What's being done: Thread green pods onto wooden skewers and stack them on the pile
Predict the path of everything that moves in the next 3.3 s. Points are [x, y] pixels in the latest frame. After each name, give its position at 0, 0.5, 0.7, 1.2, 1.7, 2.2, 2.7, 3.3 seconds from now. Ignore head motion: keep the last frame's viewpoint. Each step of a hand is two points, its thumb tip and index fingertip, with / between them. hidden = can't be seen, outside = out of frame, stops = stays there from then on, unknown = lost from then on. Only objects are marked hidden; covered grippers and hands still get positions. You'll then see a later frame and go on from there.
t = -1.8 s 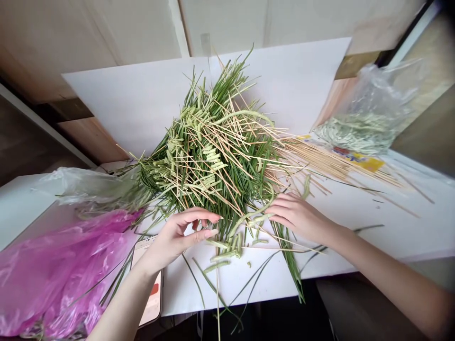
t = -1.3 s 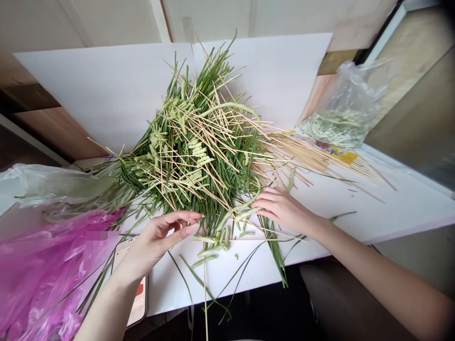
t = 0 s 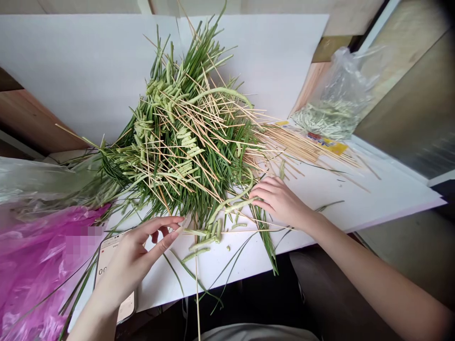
long pale green bean pod: [226, 202] [225, 204] [224, 204] [222, 207] [221, 209] [221, 214] [219, 208] [220, 205]
left hand: [179, 233]/[182, 221] [226, 217]/[222, 215] [222, 215]/[218, 221] [230, 232]/[226, 236] [223, 228]/[223, 232] [217, 217]/[211, 231] [212, 211]/[210, 210] [207, 204]/[199, 219]
right hand: [251, 201]/[251, 202] [228, 212]/[236, 219] [226, 216]/[236, 222] [225, 224]/[235, 227] [224, 220]/[232, 222] [232, 219]/[234, 221] [235, 211]/[228, 206] [238, 202]/[235, 201]

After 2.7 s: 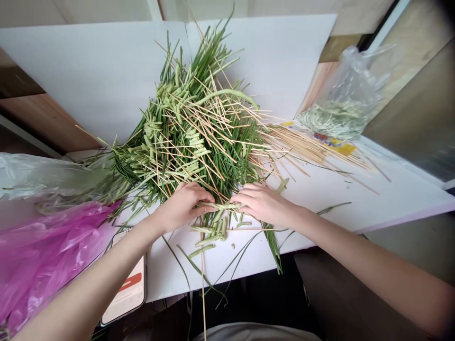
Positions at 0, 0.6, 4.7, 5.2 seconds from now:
long pale green bean pod: [225, 206] [225, 201] [223, 201] [167, 102]
left hand: [218, 208]/[216, 207] [213, 201]/[205, 215] unknown
right hand: [240, 209]/[233, 203] [243, 200]/[240, 199] [260, 198]/[252, 195] [195, 81]/[197, 80]

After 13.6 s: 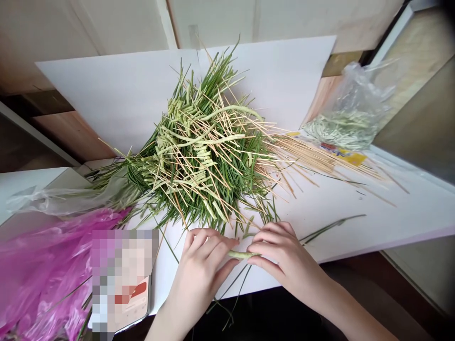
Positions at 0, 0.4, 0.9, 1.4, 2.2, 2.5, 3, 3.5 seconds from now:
pale green bean pod: [240, 255] [241, 256] [247, 262] [249, 268] [242, 260] [235, 251] [233, 249] [227, 244]
left hand: [237, 257]/[241, 245] [233, 257]/[239, 251] [241, 260]/[248, 258] [246, 267]/[249, 271] [244, 261]/[249, 275] [234, 256]/[238, 252] [229, 253]/[232, 253] [231, 254]/[231, 245]
right hand: [248, 254]/[250, 260] [252, 245]/[250, 251] [249, 261]/[259, 278] [254, 264]/[258, 282] [247, 258]/[245, 256] [240, 246]/[237, 244] [244, 243]/[238, 241] [242, 239]/[236, 237]

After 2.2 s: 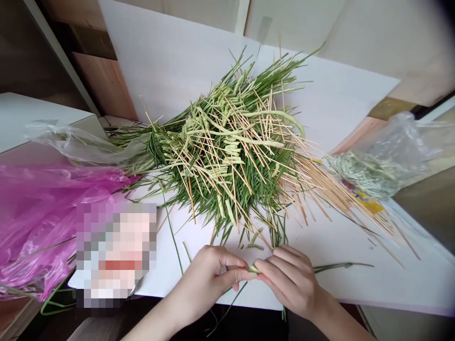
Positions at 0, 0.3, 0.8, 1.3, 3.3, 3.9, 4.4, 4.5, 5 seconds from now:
pale green bean pod: [253, 270] [246, 257] [245, 255] [240, 248] [248, 233] [256, 236] [259, 241] stops
left hand: [259, 272]/[255, 287] [246, 262]/[248, 259] [241, 257]/[241, 258] [245, 259]/[242, 250] [242, 235]/[245, 230] [252, 233]/[252, 233] [253, 241]/[255, 236] [253, 243]/[254, 242] [262, 247]/[247, 263]
right hand: [260, 269]/[255, 266] [253, 254]/[251, 251] [258, 253]/[253, 249] [257, 247]/[252, 244] [371, 293]/[369, 286] [263, 242]/[261, 235] [263, 244]/[270, 249] [263, 242]/[270, 247] [272, 238]/[262, 242]

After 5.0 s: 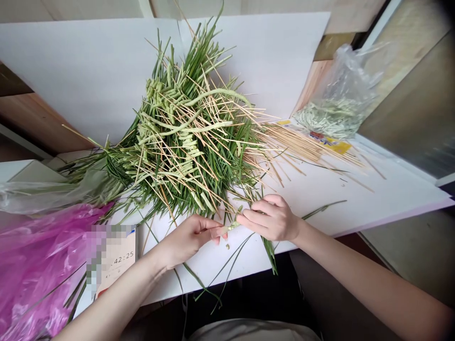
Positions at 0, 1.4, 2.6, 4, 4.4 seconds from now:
pale green bean pod: [231, 226] [207, 231] [231, 223] [211, 226] [211, 232]
left hand: [230, 229]/[223, 247] [208, 232]/[208, 229] [231, 224]/[228, 219] [218, 232]/[215, 234] [213, 238]/[220, 225]
right hand: [242, 217]/[237, 223] [260, 218]/[248, 223] [230, 221]/[241, 234] [251, 210]/[252, 211] [255, 215]/[248, 213]

